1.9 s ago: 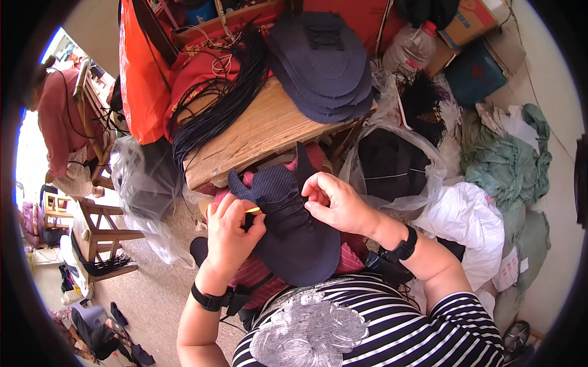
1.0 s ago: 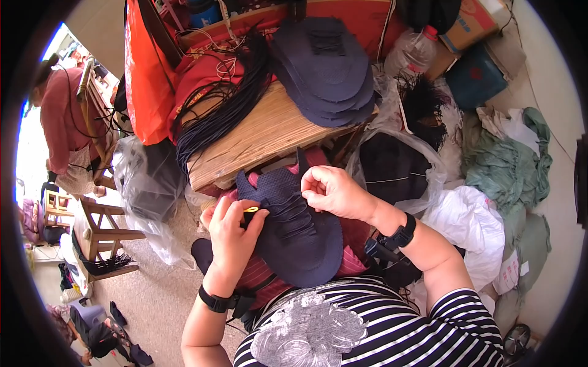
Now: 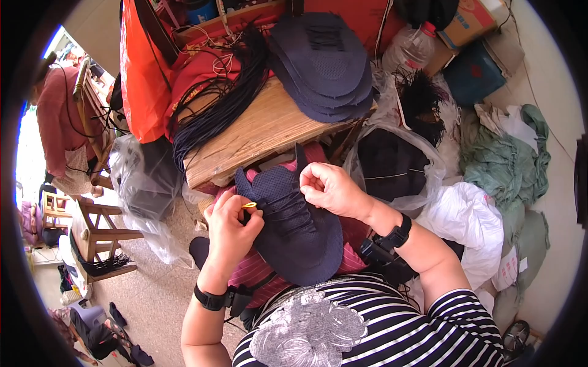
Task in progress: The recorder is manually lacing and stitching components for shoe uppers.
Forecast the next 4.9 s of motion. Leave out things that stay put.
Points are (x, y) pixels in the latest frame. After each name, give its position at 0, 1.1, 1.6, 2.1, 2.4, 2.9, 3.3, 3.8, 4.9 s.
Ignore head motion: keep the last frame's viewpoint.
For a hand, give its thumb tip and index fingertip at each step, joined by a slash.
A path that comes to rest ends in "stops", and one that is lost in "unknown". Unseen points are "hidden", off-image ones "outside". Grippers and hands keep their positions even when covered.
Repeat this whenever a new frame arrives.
navy shoe upper with laces: (291, 220) (295, 220) (291, 221) (292, 221) (291, 221) (291, 220) (290, 220) (291, 218) (291, 116)
yellow lacing needle: (249, 206) (259, 212) (251, 237) (268, 243) (272, 237) (267, 238) (246, 229) (230, 213) (197, 215)
left hand: (256, 213)/(249, 212) (263, 219)/(260, 192) (264, 231)/(257, 219) (279, 240)/(274, 233) (280, 238)/(276, 235) (272, 236)/(268, 232) (262, 226)/(252, 211) (249, 219)/(232, 207) (202, 199)/(220, 203)
right hand: (301, 192)/(305, 190) (319, 211)/(318, 207) (319, 217)/(319, 207) (318, 226)/(316, 219) (313, 224)/(311, 218) (317, 226)/(319, 219) (322, 219)/(315, 203) (319, 194)/(316, 186) (341, 77)/(326, 68)

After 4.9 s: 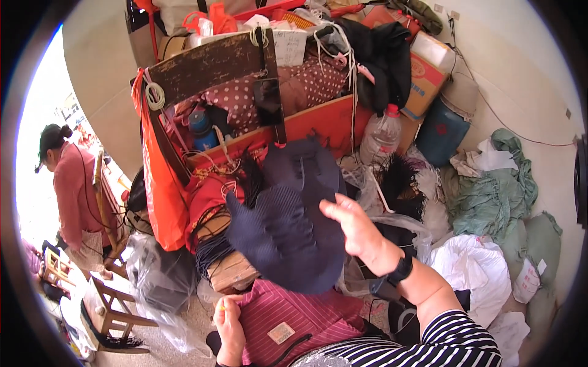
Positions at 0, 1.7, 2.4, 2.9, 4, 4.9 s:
navy shoe upper with laces: (289, 234) (307, 179) stops
navy knit shoe upper: hidden (238, 347) (205, 351) outside (287, 317) (294, 316)
yellow lacing needle: (222, 310) (241, 364) (212, 358) hidden (212, 280) (277, 364)
left hand: (226, 298)/(240, 301) (248, 361)/outside (217, 351)/(213, 353) outside (218, 277)/(214, 282) outside
right hand: (321, 203)/(310, 196) outside (282, 329)/(269, 323) (296, 340)/(265, 339) (304, 284)/(306, 287) (317, 259)/(309, 264)

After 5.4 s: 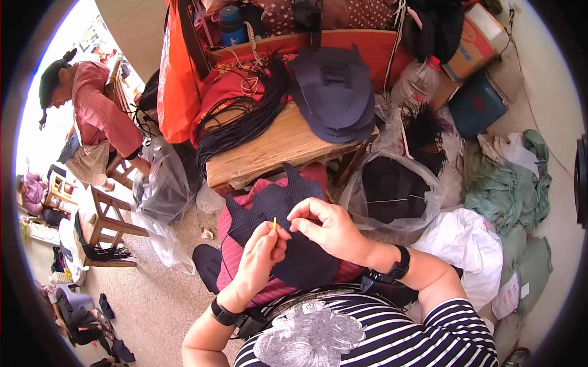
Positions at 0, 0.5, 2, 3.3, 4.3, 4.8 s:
yellow lacing needle: (275, 225) (280, 222) (296, 257) (304, 198) (274, 214) (280, 222)
black shoelace: (289, 229) (287, 221) (294, 235) (340, 227) (304, 218) (286, 213)
left hand: (274, 231)/(286, 237) (278, 227)/(290, 228) (292, 239)/(284, 238) (293, 227)/(281, 204) (269, 219)/(263, 219) (278, 234)/(265, 239)
right hand: (296, 222)/(291, 217) (288, 220)/(295, 216) (297, 232)/(298, 240) (324, 179)/(314, 187) (278, 202)/(288, 196) (283, 202)/(292, 201)

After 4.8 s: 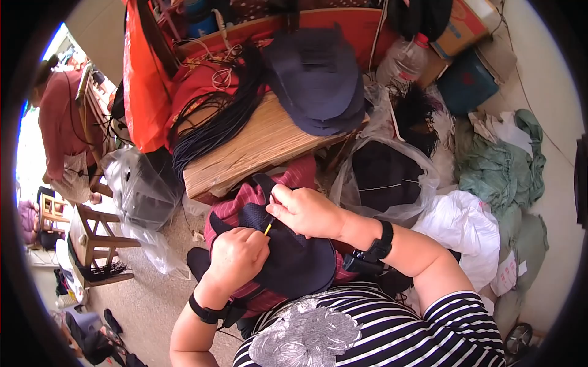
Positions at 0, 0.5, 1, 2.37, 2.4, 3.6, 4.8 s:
yellow lacing needle: (268, 228) (258, 244) (267, 237) (264, 228) (264, 227) (258, 246) hidden
black shoelace: (274, 218) (270, 221) (318, 254) hidden hidden (273, 231) (297, 230)
left hand: (268, 241)/(255, 249) (258, 258)/(246, 267) (277, 245)/(267, 228) (283, 261)/(285, 243) (283, 260)/(284, 243) (253, 260)/(243, 267) (218, 256)/(220, 252)
right hand: (269, 207)/(279, 204) (277, 204)/(282, 204) (289, 230)/(277, 223) (294, 227)/(289, 220) (289, 227)/(285, 221) (274, 210)/(286, 208) (307, 201)/(314, 216)

